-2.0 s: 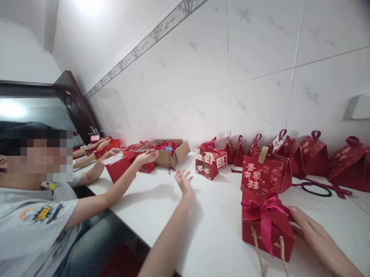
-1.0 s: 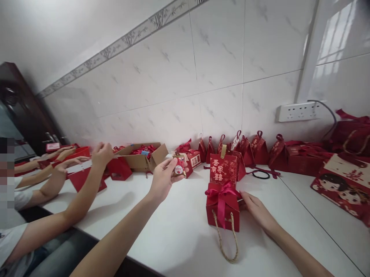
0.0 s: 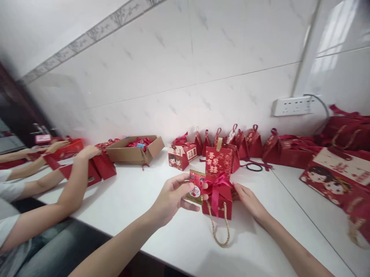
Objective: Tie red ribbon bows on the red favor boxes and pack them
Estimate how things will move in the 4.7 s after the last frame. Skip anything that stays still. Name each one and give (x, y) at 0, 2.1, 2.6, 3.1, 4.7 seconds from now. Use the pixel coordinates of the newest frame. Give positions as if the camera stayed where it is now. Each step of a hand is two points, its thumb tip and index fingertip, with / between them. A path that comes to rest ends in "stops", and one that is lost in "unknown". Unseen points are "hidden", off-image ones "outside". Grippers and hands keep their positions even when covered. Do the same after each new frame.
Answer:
red favor box with ribbon bow and gold rope handles: (218, 198) (221, 197) (221, 194) (213, 191) (223, 190)
small red and gold candy packet with white label: (197, 189) hidden hidden hidden (104, 183)
left hand: (197, 184)/(201, 180) (203, 172)/(205, 172) (218, 197)/(221, 196) (192, 165)/(195, 170) (210, 175)/(209, 178)
right hand: (232, 181)/(227, 191) (231, 179)/(237, 191) (235, 178)/(246, 191) (257, 175)/(268, 188) (231, 178)/(239, 188)

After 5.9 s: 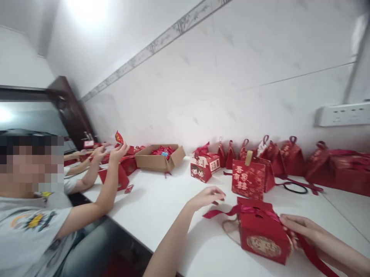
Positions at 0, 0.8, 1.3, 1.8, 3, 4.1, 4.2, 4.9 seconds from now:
red favor box with ribbon bow and gold rope handles: hidden (256, 223) (261, 224) (262, 226) (263, 230) (261, 228) (264, 230) (279, 237)
shiny red snack packet with bride and groom print: (119, 138) (119, 138) (119, 138) (119, 138) (147, 156) (218, 197) (226, 204) (247, 223)

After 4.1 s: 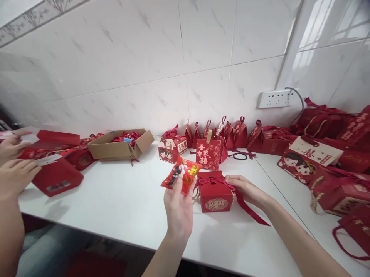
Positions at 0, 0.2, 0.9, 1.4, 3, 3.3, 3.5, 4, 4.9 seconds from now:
red favor box with ribbon bow and gold rope handles: (214, 192) (217, 193) (226, 196) (226, 195) (213, 197) (213, 200) (213, 202) (210, 197) (213, 194)
shiny red snack packet with bride and groom print: (182, 175) (189, 181) (205, 191) (202, 194) hidden hidden (56, 200) hidden hidden
left hand: (179, 177)/(181, 173) (182, 181)/(183, 174) (197, 196)/(192, 182) (207, 206)/(191, 186) (107, 201)/(87, 197) (102, 197)/(95, 196) (106, 196)/(99, 194) (153, 207)/(148, 200) (202, 177)/(199, 186)
right hand: (223, 180)/(225, 188) (223, 180)/(227, 188) (223, 180)/(225, 188) (223, 180)/(224, 188) (221, 184)/(229, 194) (221, 186)/(229, 196) (222, 189)/(228, 195) (221, 188)/(226, 192) (227, 182)/(231, 188)

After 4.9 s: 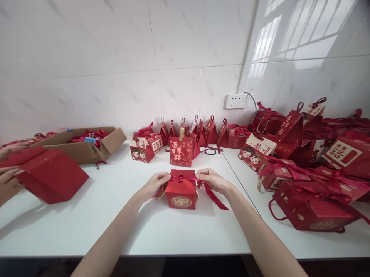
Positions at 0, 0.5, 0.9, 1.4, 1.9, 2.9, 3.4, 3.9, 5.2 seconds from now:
red favor box with ribbon bow and gold rope handles: (182, 190) (187, 186) (187, 186) (191, 190) (188, 189) (185, 188) (185, 189) (185, 191) (186, 192)
left hand: (173, 175)/(170, 184) (174, 177)/(166, 184) (176, 176)/(170, 186) (174, 179)/(172, 176) (175, 179)/(171, 185) (175, 175)/(171, 175) (185, 166)/(185, 169) (183, 175)/(183, 178) (184, 175)/(186, 186)
right hand: (194, 176)/(198, 182) (201, 176)/(207, 181) (202, 180)/(207, 183) (202, 182)/(206, 186) (202, 183)/(205, 186) (187, 173)/(188, 169) (185, 177)/(182, 177) (184, 175)/(183, 177) (189, 179)/(191, 181)

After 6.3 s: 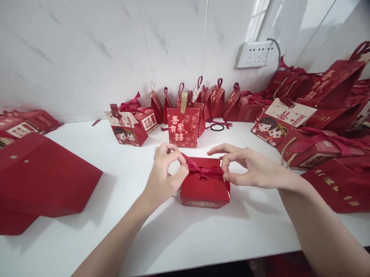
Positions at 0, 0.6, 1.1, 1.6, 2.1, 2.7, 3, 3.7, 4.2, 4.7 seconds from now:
left hand: (183, 163)/(184, 169) (195, 166)/(180, 182) (194, 165)/(184, 180) (194, 165)/(185, 180) (193, 164)/(190, 170) (188, 169)/(179, 177) (191, 166)/(181, 179) stops
right hand: (221, 175)/(227, 179) (222, 170)/(225, 170) (213, 175)/(224, 180) (213, 158)/(215, 170) (211, 161)/(219, 174) (211, 170)/(223, 172) (215, 163)/(225, 167) (216, 165)/(227, 170) (219, 160)/(236, 171) (221, 171)/(241, 179)

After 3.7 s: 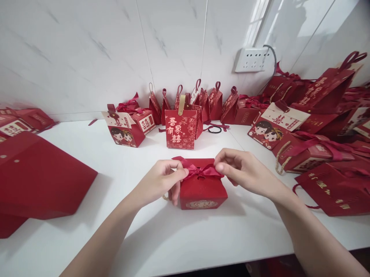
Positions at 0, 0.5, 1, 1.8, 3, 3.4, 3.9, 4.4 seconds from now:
red favor box with ribbon bow and gold rope handles: (202, 185) (202, 184) (202, 186) (201, 186) (202, 193) stops
left hand: (188, 169)/(176, 182) (189, 169)/(178, 183) (188, 169)/(178, 184) (188, 176)/(177, 186) (185, 183)/(171, 184) (180, 185)/(199, 179) (180, 186)/(203, 180) (180, 185)/(204, 175)
right hand: (211, 169)/(223, 174) (215, 164)/(231, 176) (216, 175)/(236, 184) (218, 175)/(230, 193) (184, 163)/(187, 164) (188, 151)/(189, 157) (216, 165)/(220, 174) (213, 154)/(223, 162)

